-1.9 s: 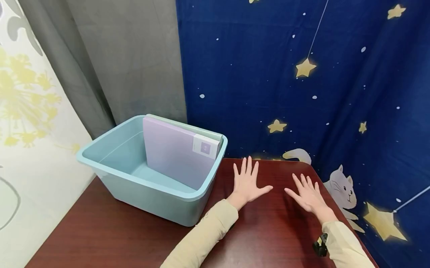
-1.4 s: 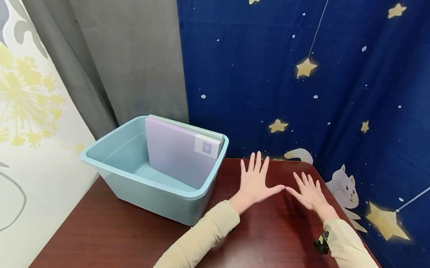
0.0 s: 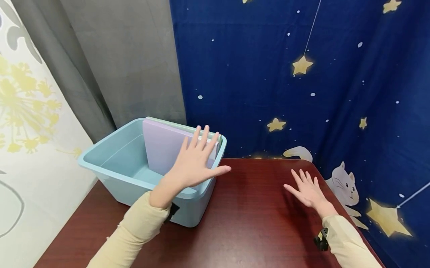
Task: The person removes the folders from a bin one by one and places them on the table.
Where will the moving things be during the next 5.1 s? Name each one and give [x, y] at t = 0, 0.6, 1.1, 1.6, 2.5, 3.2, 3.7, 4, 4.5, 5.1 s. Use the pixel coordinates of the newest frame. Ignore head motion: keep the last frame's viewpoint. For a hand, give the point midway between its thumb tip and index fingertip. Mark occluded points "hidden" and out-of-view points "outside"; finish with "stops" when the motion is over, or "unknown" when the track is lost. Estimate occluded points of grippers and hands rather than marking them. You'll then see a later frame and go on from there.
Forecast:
left hand: [218, 149] [160, 148] [135, 161] [117, 174] [109, 174] stops
right hand: [286, 178] [278, 171] [275, 169] [271, 164] [240, 141] [231, 132] [223, 127] [213, 127] [201, 130] [192, 133]

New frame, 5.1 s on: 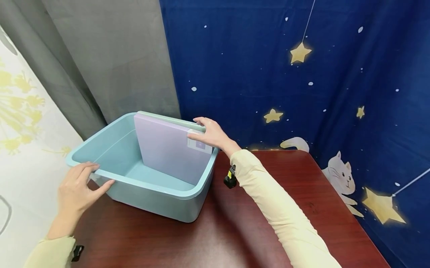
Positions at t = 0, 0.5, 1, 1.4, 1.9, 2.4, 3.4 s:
purple folder: [171, 147] [171, 147] [171, 147] [170, 148] [168, 149] [168, 145] [163, 116]
right hand: [186, 127] [184, 129] [183, 133] [187, 135] [186, 136] [189, 132] [199, 117]

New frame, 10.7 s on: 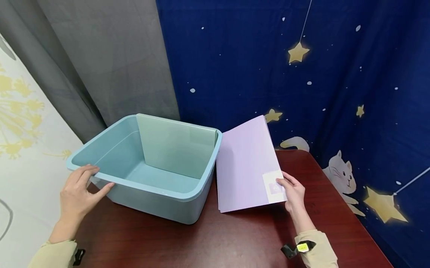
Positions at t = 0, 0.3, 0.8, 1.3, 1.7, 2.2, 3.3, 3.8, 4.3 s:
purple folder: [248, 165] [246, 168] [244, 174] [243, 177] [242, 179] stops
right hand: [274, 175] [272, 177] [271, 180] [270, 181] [269, 183] [269, 184] [271, 186] [271, 178] [270, 174]

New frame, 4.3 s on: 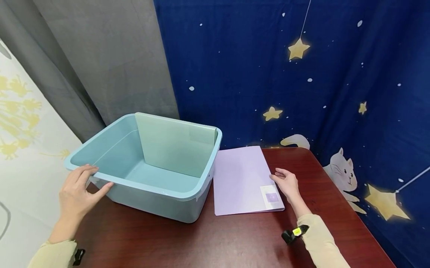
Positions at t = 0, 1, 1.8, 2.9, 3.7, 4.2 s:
right hand: [270, 173] [260, 148] [241, 128] [218, 112] [200, 112] [193, 117]

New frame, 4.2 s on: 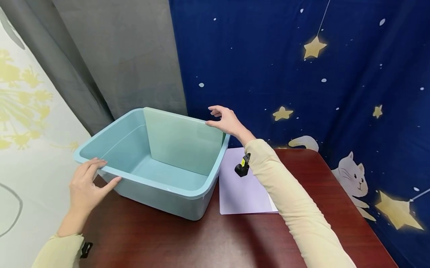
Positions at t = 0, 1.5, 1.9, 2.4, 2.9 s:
green folder: [183, 141] [183, 142] [182, 140] [178, 125] [172, 101]
right hand: [203, 115] [201, 127] [202, 125] [206, 116] [216, 104]

